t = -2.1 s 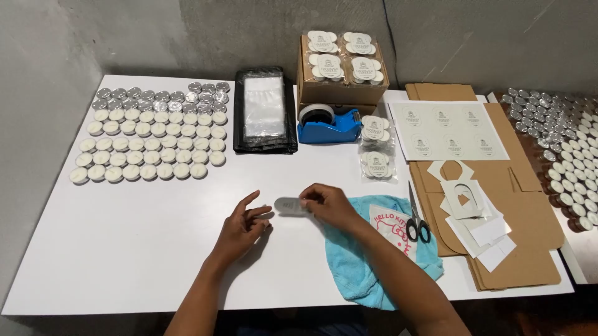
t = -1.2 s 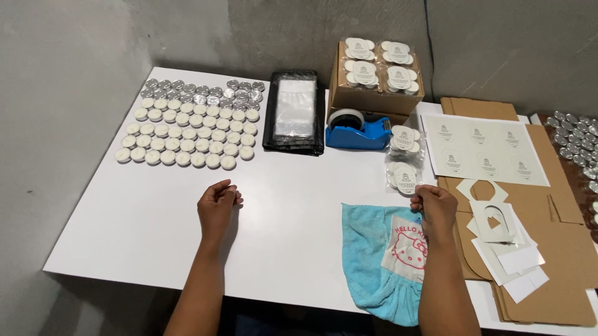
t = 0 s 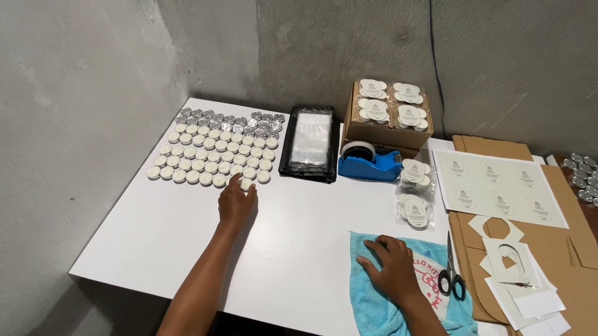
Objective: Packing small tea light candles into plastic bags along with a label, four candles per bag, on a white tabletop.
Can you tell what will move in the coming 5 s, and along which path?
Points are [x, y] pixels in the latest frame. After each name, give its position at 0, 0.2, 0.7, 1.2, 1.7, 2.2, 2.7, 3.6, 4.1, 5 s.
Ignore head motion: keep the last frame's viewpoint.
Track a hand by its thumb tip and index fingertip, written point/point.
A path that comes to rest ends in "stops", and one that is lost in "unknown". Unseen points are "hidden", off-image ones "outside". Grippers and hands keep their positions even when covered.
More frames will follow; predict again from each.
blue Hello Kitty towel: [407, 284] [407, 284] [407, 284] [407, 287] [409, 284] [390, 274] [390, 274] [390, 274] [390, 274] [379, 269]
black-handled scissors: [450, 271] [450, 271] [450, 271] [450, 271] [450, 271] [436, 252] [435, 257] [501, 277] [499, 265] [501, 273]
white tea light candle: [247, 184] [245, 184] [273, 203] [307, 218] [315, 218] [309, 213] [305, 213] [300, 210] [298, 210] [317, 222]
left hand: [252, 186]/[239, 175] [251, 186]/[239, 177] [278, 209]/[270, 197] [307, 224]/[303, 210] [318, 229]/[315, 214] [311, 222]/[306, 210] [307, 221]/[302, 209] [300, 216]/[300, 206] [300, 216]/[299, 206] [315, 233]/[315, 217]
right hand: [360, 260]/[365, 243] [359, 260]/[365, 242] [354, 258]/[361, 240] [357, 239]/[354, 237] [370, 233]/[364, 229] [429, 252]/[441, 247] [433, 257]/[441, 254] [504, 273]/[497, 258] [503, 268]/[504, 263] [341, 232]/[334, 225]

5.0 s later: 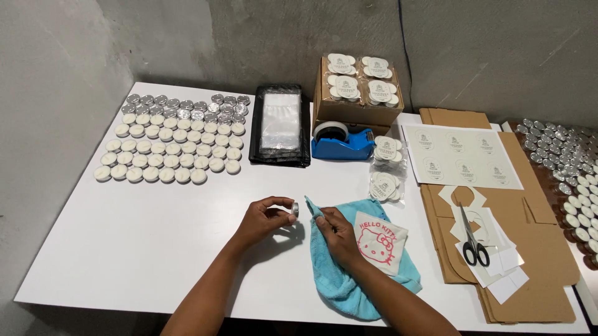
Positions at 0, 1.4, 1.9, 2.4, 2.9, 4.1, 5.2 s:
blue Hello Kitty towel: [364, 257] [361, 256] [358, 255] [359, 256] [361, 259] [391, 267] [391, 267]
white tea light candle: [294, 209] [300, 216] [301, 215] [301, 213] [299, 208] [277, 191] [341, 172]
left hand: [294, 220]/[291, 204] [303, 227]/[292, 201] [298, 228]/[295, 217] [306, 222]/[301, 209] [300, 219]/[296, 201] [277, 200]/[271, 186] [340, 178]/[337, 160]
right hand: [320, 216]/[312, 210] [310, 213]/[301, 206] [306, 224]/[303, 205] [310, 217]/[308, 203] [312, 224]/[309, 227] [373, 200]/[375, 191] [391, 221]/[390, 218]

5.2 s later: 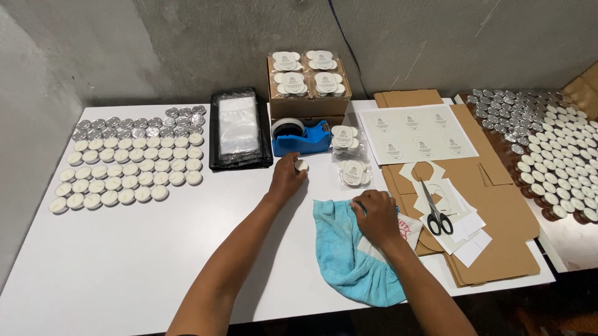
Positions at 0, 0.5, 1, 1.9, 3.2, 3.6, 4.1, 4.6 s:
blue Hello Kitty towel: [363, 250] [363, 250] [363, 250] [363, 250] [326, 247] stops
white tea light candle: [194, 177] [194, 177] [194, 177] [200, 183] hidden [263, 222] [263, 217] [263, 214]
left hand: [303, 172]/[297, 155] [289, 183]/[285, 168] [203, 194]/[196, 187] [207, 186]/[196, 178] [264, 232]/[262, 219] [266, 230]/[265, 212] [265, 225]/[261, 210] [267, 224]/[261, 209]
right hand: [355, 205]/[355, 203] [322, 222]/[325, 211] [317, 229]/[317, 215] [301, 234]/[304, 223] [273, 215]/[266, 212] [277, 211]/[273, 227] [271, 217]/[264, 218] [272, 222]/[265, 220]

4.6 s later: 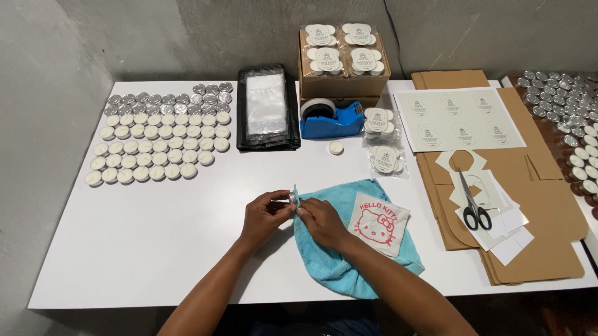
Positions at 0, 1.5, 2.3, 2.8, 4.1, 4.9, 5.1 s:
blue Hello Kitty towel: [355, 237] [405, 239] [404, 239] [399, 240] [385, 220] [373, 243] [366, 240]
white tea light candle: [292, 200] [315, 153] [318, 147] stops
white tea light candle: [189, 171] [189, 171] [189, 171] [189, 171] [190, 169] [266, 191] [287, 198]
left hand: [295, 209]/[289, 193] [315, 161]/[308, 144] [319, 156]/[312, 139] [275, 192]/[268, 181] [197, 174]/[186, 167] [269, 199]/[266, 185] [285, 208]/[283, 192]
right hand: [300, 208]/[293, 204] [363, 214]/[364, 212] [363, 213]/[364, 211] [361, 211]/[363, 209] [364, 211]/[366, 206] [316, 219]/[318, 215] [310, 206]/[308, 202]

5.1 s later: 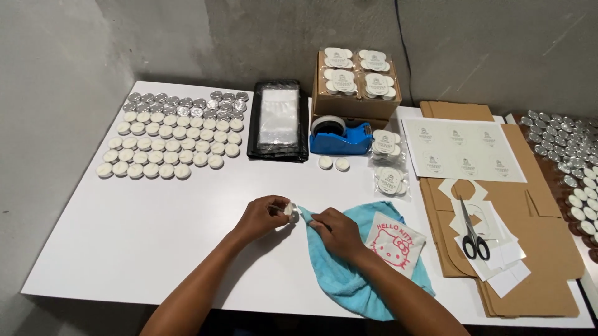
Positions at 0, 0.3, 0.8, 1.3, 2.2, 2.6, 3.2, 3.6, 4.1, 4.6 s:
blue Hello Kitty towel: [366, 259] [362, 256] [362, 257] [362, 257] [364, 257] [364, 258] [398, 268] [407, 272] [407, 270] [405, 263]
white tea light candle: [291, 211] [294, 217] [297, 222] [299, 221] [304, 220] [299, 210] [314, 189] [336, 180] [344, 178] [343, 177]
left hand: [288, 221]/[287, 204] [296, 225]/[293, 211] [297, 230]/[295, 218] [301, 222]/[298, 210] [304, 229]/[301, 210] [299, 220]/[294, 204] [314, 195]/[311, 183] [337, 186]/[333, 171] [344, 187]/[338, 165] [296, 201]/[290, 188]
right hand: [313, 221]/[311, 217] [309, 216]/[304, 210] [309, 212]/[301, 210] [306, 220]/[300, 213] [315, 212]/[307, 213] [314, 230]/[314, 234] [375, 236]/[380, 238] stops

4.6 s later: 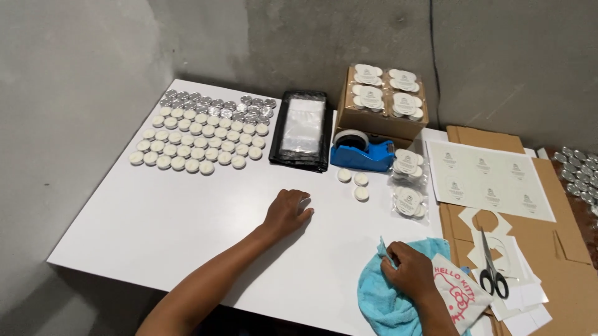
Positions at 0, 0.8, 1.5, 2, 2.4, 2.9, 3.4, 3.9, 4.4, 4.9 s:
blue Hello Kitty towel: [417, 289] [406, 261] [402, 263] [388, 272] [385, 281] [382, 280] [378, 279] stops
white tea light candle: [206, 167] [206, 167] [209, 170] [253, 194] [287, 207] [309, 217] [316, 227] stops
left hand: [311, 211]/[307, 197] [219, 175]/[201, 162] [215, 177]/[205, 168] [257, 201]/[251, 189] [290, 216]/[288, 204] [308, 228]/[307, 212] [315, 239]/[316, 225] [311, 239]/[314, 224] [311, 237]/[314, 223] [316, 232]/[315, 218]
right hand: [387, 262]/[393, 263] [388, 258]/[395, 262] [376, 250]/[383, 261] [345, 255]/[349, 253] [331, 245]/[333, 237] [330, 234]/[332, 230] [329, 227]/[323, 221] [324, 234]/[317, 228] [319, 235]/[315, 229] [321, 229]/[315, 220]

